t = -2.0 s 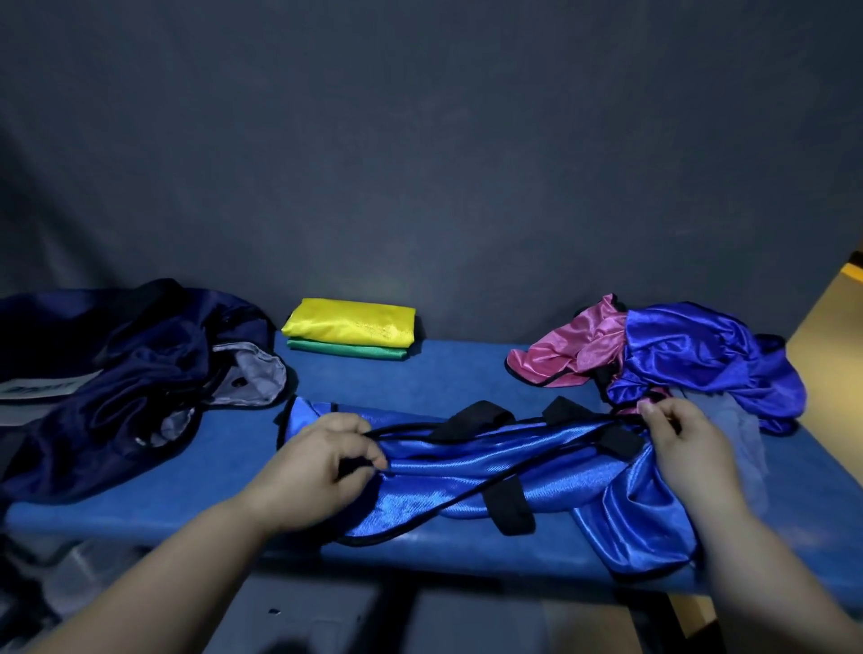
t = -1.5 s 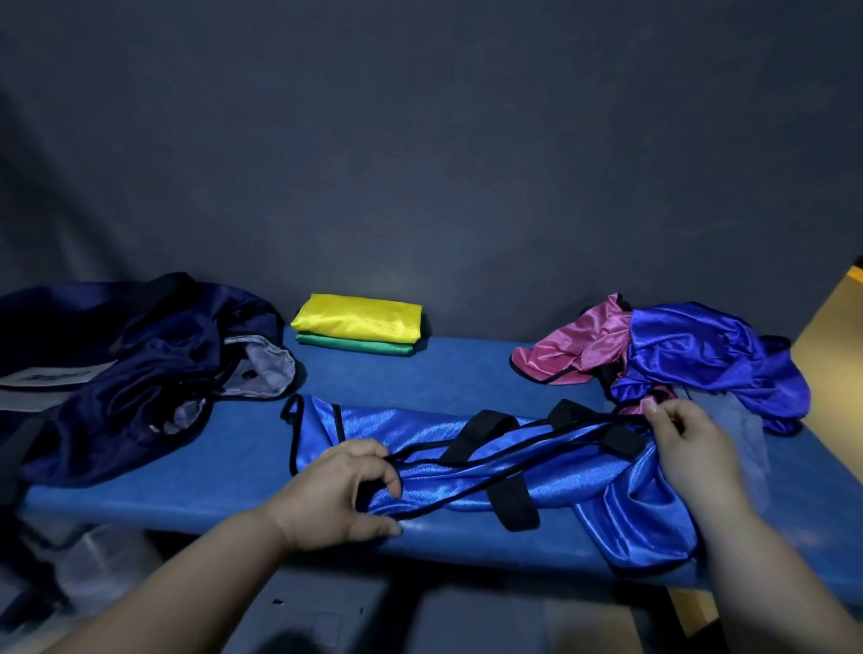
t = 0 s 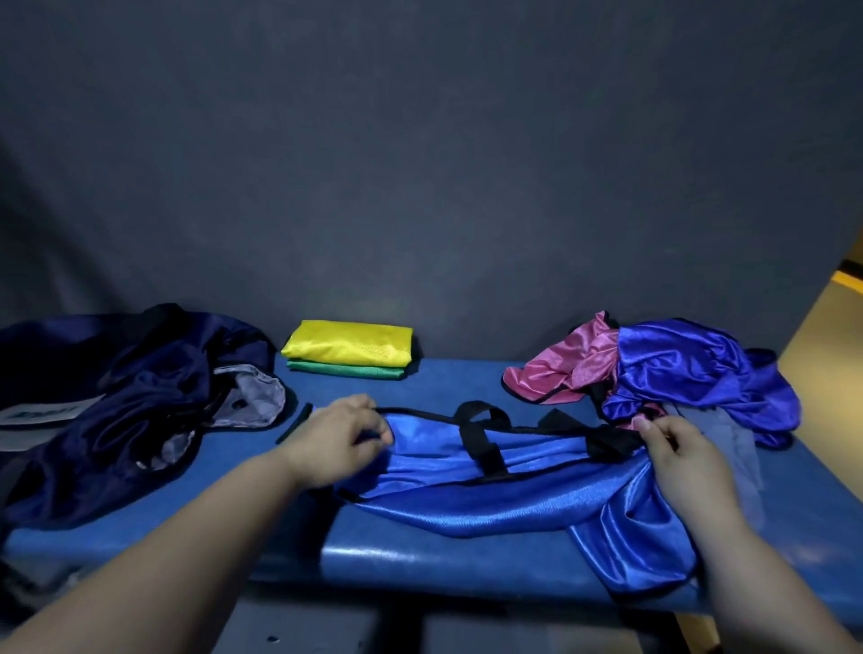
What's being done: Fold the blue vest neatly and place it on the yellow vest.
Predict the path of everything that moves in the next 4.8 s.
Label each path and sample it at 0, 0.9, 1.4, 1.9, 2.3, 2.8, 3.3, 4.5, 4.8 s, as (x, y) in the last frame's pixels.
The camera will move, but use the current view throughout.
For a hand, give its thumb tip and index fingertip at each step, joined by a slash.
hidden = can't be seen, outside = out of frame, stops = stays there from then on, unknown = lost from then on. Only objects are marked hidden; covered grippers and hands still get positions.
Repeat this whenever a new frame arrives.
blue satin vest with black trim: (506, 492) (503, 498) (508, 492) (507, 496) (504, 498) (489, 481) (459, 474) (449, 478) (411, 473)
left hand: (385, 445)/(389, 452) (388, 488)/(389, 484) (379, 447)/(359, 463) (389, 509)/(382, 487) (364, 501)/(373, 479) (340, 370)/(318, 396) (242, 343)/(231, 347) (342, 390)/(348, 388) (489, 445)/(483, 442)
right hand: (639, 420)/(646, 447) (641, 426)/(652, 458) (638, 422)/(645, 451) (638, 424)/(644, 454) (637, 424)/(642, 451) (616, 456)/(630, 458) (616, 460)/(627, 454) (562, 412)/(587, 408) (638, 436)/(651, 429)

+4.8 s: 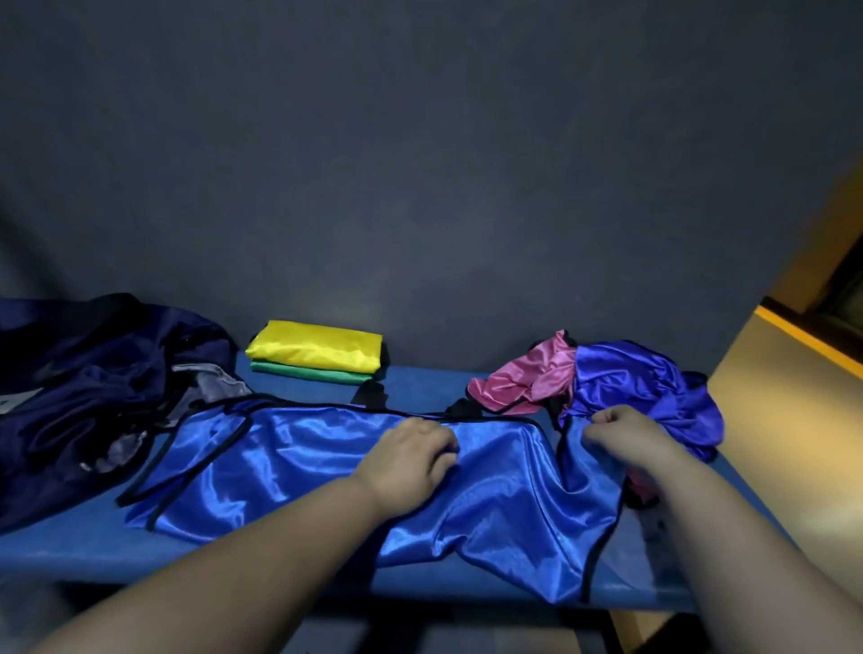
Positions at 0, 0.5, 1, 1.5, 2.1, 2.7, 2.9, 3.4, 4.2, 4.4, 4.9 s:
blue satin vest with black trim: (378, 479) (426, 481) (395, 483) (408, 481) (412, 474) (360, 480) (359, 478) (364, 479) (363, 485) (359, 484) (402, 486)
left hand: (456, 453)/(449, 449) (473, 489)/(467, 437) (547, 500)/(533, 462) (595, 536)/(573, 461) (594, 513)/(571, 436) (482, 413)/(471, 427) (460, 450)/(434, 409) (475, 449)/(489, 421) (491, 482)/(483, 437) (481, 471)/(478, 430) (512, 506)/(507, 457)
right hand: (591, 448)/(603, 441) (681, 394)/(691, 391) (656, 441)/(682, 451) (679, 425)/(702, 468) (653, 444)/(650, 430) (502, 442)/(506, 402) (523, 462)/(513, 437) (529, 509)/(508, 450) (557, 469)/(570, 475) (543, 473)/(574, 474) (596, 432)/(614, 446)

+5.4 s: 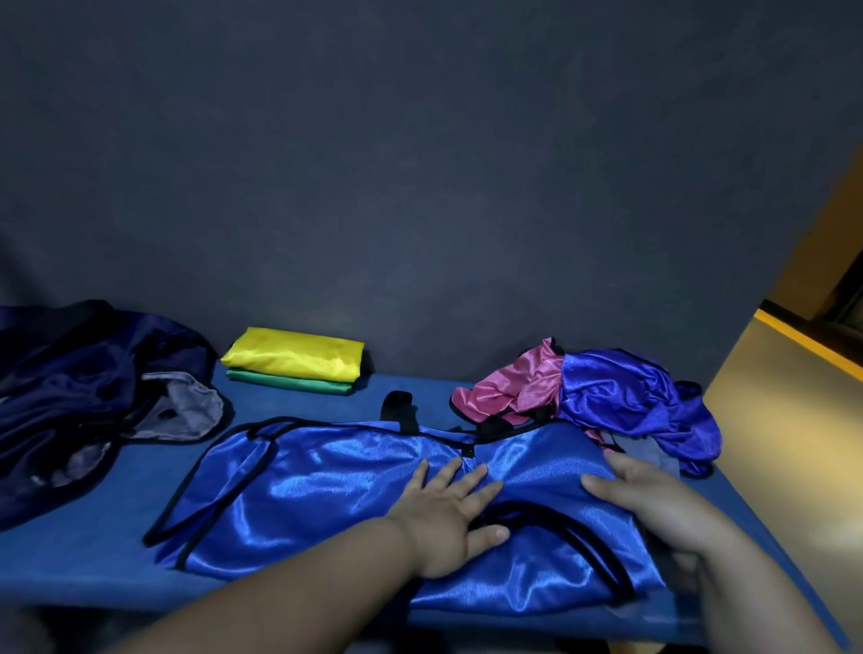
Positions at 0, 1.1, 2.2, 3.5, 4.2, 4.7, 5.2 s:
blue satin vest with black trim: (391, 506) (349, 504) (353, 512) (407, 482) (397, 486) (389, 490) (397, 492)
left hand: (504, 528)/(499, 476) (326, 441)/(321, 411) (376, 501)/(367, 434) (381, 530)/(411, 460) (325, 552)/(348, 473) (331, 573)/(351, 474) (333, 578)/(352, 476)
right hand: (575, 493)/(559, 467) (403, 452)/(387, 446) (412, 465)/(431, 423) (463, 517)/(497, 501) (472, 563)/(503, 572) (473, 557)/(493, 572) (512, 563)/(521, 552)

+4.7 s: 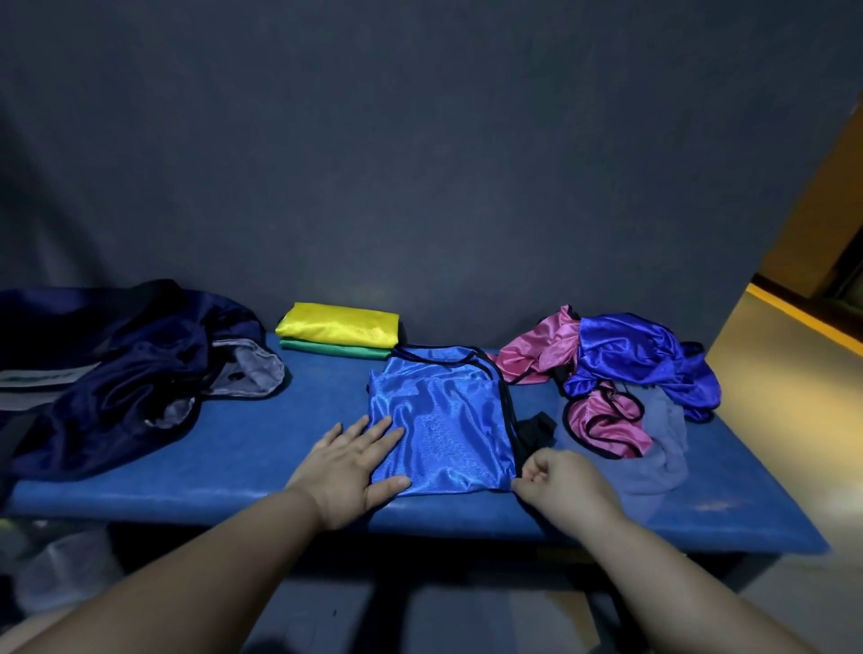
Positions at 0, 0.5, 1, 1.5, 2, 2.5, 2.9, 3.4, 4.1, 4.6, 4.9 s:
blue satin vest with black trim: (440, 426) (447, 428) (439, 418) (444, 418) (444, 420) (442, 419) (448, 421) (450, 420) (449, 419) (451, 418) (460, 427)
left hand: (406, 481)/(403, 418) (406, 486)/(404, 420) (495, 457)/(490, 418) (490, 469)/(498, 427) (491, 470)/(500, 431) (491, 469)/(498, 431) (491, 469)/(497, 428) (490, 471)/(496, 429) (489, 470)/(497, 429) (492, 477)/(497, 428) (438, 454)/(432, 402)
right hand: (512, 480)/(530, 490) (545, 483)/(553, 472) (524, 477)/(529, 459) (534, 443)/(543, 444) (513, 444)/(525, 435) (504, 459)/(513, 462) (533, 453)/(572, 457) (564, 431)/(556, 425) (537, 409)/(549, 414) (516, 406)/(511, 389) (517, 453)/(503, 414)

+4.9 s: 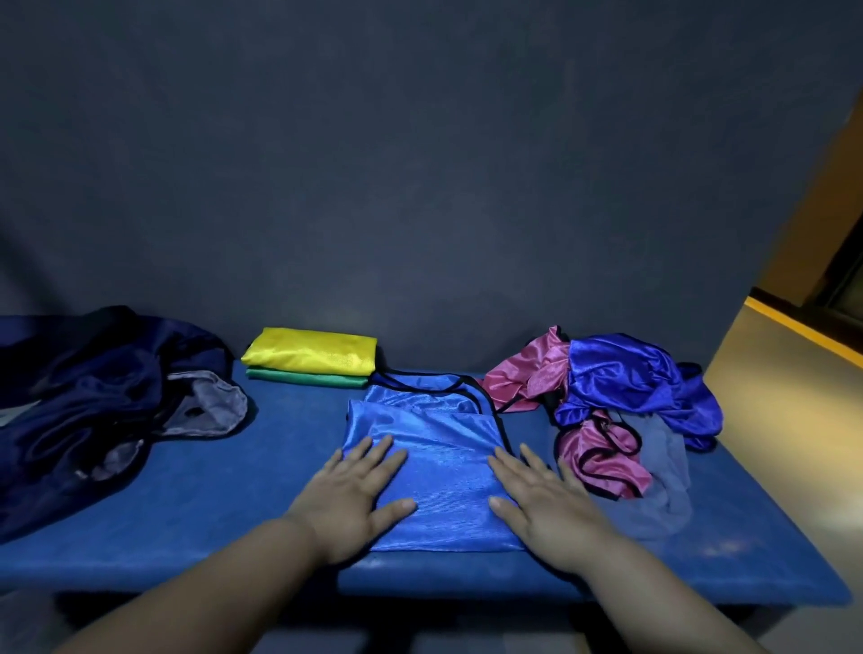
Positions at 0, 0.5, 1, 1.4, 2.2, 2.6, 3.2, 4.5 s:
blue satin vest with black trim: (438, 469) (427, 467) (424, 461) (445, 470) (428, 442) (425, 446) (428, 456) (444, 475)
left hand: (410, 507)/(409, 439) (325, 486)/(360, 459) (351, 474)/(368, 460) (363, 487)/(360, 474) (369, 426)/(339, 395) (356, 445)/(338, 426) (335, 449)/(330, 431) (441, 451)/(418, 406)
right hand: (501, 501)/(487, 449) (518, 553)/(504, 502) (516, 511)/(511, 501) (543, 475)/(555, 476) (501, 416)/(526, 420) (487, 490)/(522, 496) (510, 491)/(543, 495) (452, 447)/(471, 403)

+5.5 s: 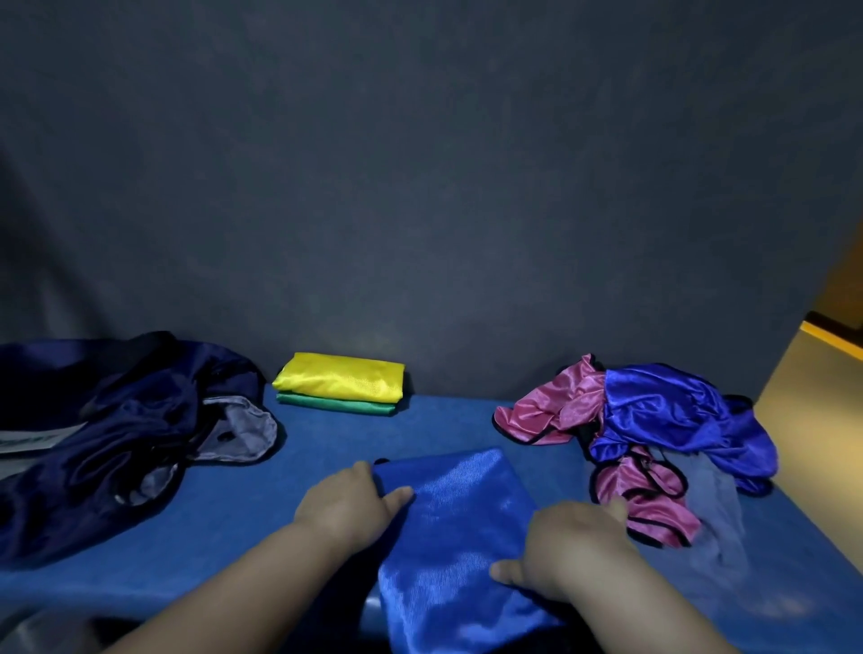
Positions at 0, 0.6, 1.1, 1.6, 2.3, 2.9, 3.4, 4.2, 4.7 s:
blue satin vest with black trim: (456, 546) (473, 550) (480, 382) (454, 510) (461, 502) stops
left hand: (411, 485)/(371, 486) (414, 478)/(412, 480) (419, 328)/(424, 311) (403, 590)/(420, 563) (411, 503)/(407, 502) (438, 525)/(469, 521) (450, 553)/(468, 503) (391, 551)/(420, 517) (391, 494)/(396, 491)
right hand: (493, 559)/(545, 549) (491, 514)/(505, 494) (520, 365)/(526, 344) (518, 572)/(516, 566) (517, 503)/(528, 519) (513, 494)/(521, 496) (474, 546)/(460, 494) (524, 543)/(511, 493) (520, 515)/(522, 520)

